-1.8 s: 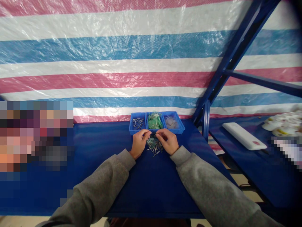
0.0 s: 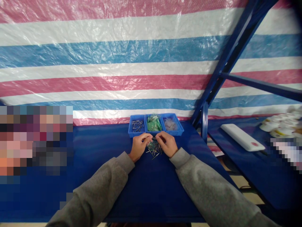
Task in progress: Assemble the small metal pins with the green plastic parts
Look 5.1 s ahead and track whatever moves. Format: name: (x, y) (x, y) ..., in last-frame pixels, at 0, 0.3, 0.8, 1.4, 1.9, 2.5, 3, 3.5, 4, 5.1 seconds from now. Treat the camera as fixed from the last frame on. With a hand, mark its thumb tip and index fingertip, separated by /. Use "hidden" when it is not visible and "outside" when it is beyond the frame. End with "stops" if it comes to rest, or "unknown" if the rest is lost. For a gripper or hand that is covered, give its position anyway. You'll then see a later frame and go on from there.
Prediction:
small metal pin: (154, 137) (153, 137) (152, 136) (153, 136) (154, 137) (153, 137) (152, 136) (152, 137) (153, 137) (150, 133)
left hand: (151, 137)/(153, 138) (151, 136)/(153, 137) (151, 136)/(151, 137) (151, 136)/(151, 137) (152, 137)/(154, 134) (152, 138)/(152, 136) (149, 135)/(149, 138) (151, 136)/(150, 140) (151, 136)/(152, 135) (146, 134)/(148, 132)

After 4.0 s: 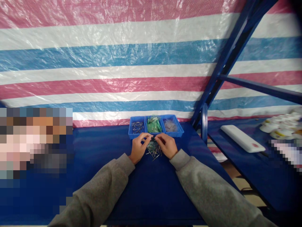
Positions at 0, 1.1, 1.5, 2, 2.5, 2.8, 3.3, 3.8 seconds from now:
small metal pin: hidden hidden hidden hidden (157, 144) (158, 137) (156, 137) (154, 136)
thin metal pin with silver end: hidden hidden hidden hidden hidden (166, 162) (166, 170) (158, 169)
left hand: (151, 138)/(152, 136) (146, 135)/(148, 134) (145, 132)/(147, 128) (148, 138)/(152, 138) (148, 138)/(152, 139) (150, 137)/(152, 135) (153, 140)/(154, 139) (151, 138)/(152, 138)
right hand: (157, 138)/(155, 140) (157, 138)/(157, 144) (155, 141)/(158, 142) (157, 146)/(162, 147) (157, 144)/(160, 146) (159, 134)/(161, 138) (160, 134)/(160, 136) (158, 137)/(157, 137)

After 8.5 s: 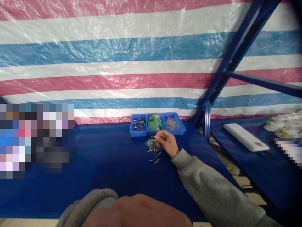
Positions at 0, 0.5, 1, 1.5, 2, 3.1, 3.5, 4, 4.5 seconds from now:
small metal pin: (157, 142) (155, 139) (158, 134) (156, 136) (156, 136) (154, 136) (155, 136) hidden hidden
right hand: (156, 137)/(157, 136) (155, 139)/(155, 138) (156, 137)/(157, 132) (160, 134)/(157, 134) (159, 134)/(158, 134) (159, 134)/(157, 137) (160, 134)/(157, 137) (159, 136)/(157, 138) (159, 165)/(158, 139)

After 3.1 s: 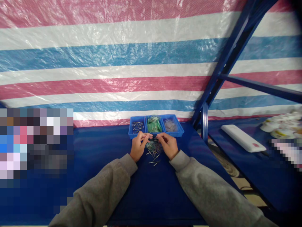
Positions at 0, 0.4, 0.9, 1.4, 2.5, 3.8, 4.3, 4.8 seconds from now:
left hand: (149, 137)/(148, 139) (151, 139)/(152, 138) (146, 130)/(147, 123) (152, 170)/(153, 143) (154, 162)/(151, 145) (154, 156)/(154, 144) stops
right hand: (158, 136)/(156, 139) (159, 136)/(156, 140) (157, 139)/(156, 140) (158, 168)/(157, 141) (159, 157)/(160, 141) (156, 155)/(156, 142) unknown

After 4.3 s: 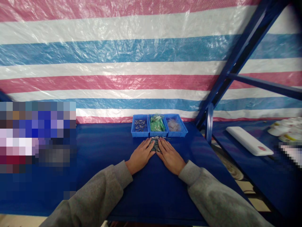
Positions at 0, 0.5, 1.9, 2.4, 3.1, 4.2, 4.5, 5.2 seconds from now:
small metal pin: hidden hidden hidden (165, 139) (157, 135) stops
left hand: (154, 152)/(156, 142) (154, 153)/(156, 141) (155, 153)/(156, 142) (153, 150)/(155, 140) (153, 139)/(155, 135) (153, 139)/(154, 138) (153, 139)/(153, 138) (152, 141)/(152, 141)

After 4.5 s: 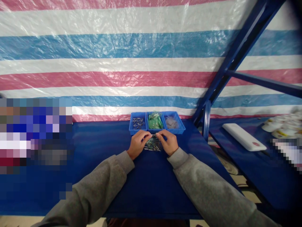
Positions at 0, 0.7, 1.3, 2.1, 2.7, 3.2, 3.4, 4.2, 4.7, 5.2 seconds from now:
left hand: (151, 137)/(151, 137) (150, 139)/(151, 139) (150, 137)/(153, 133) (150, 136)/(151, 133) (149, 136)/(150, 136) (150, 137)/(154, 132) (151, 138)/(154, 132) (150, 137)/(150, 135) (149, 135)/(149, 137) (149, 136)/(147, 142)

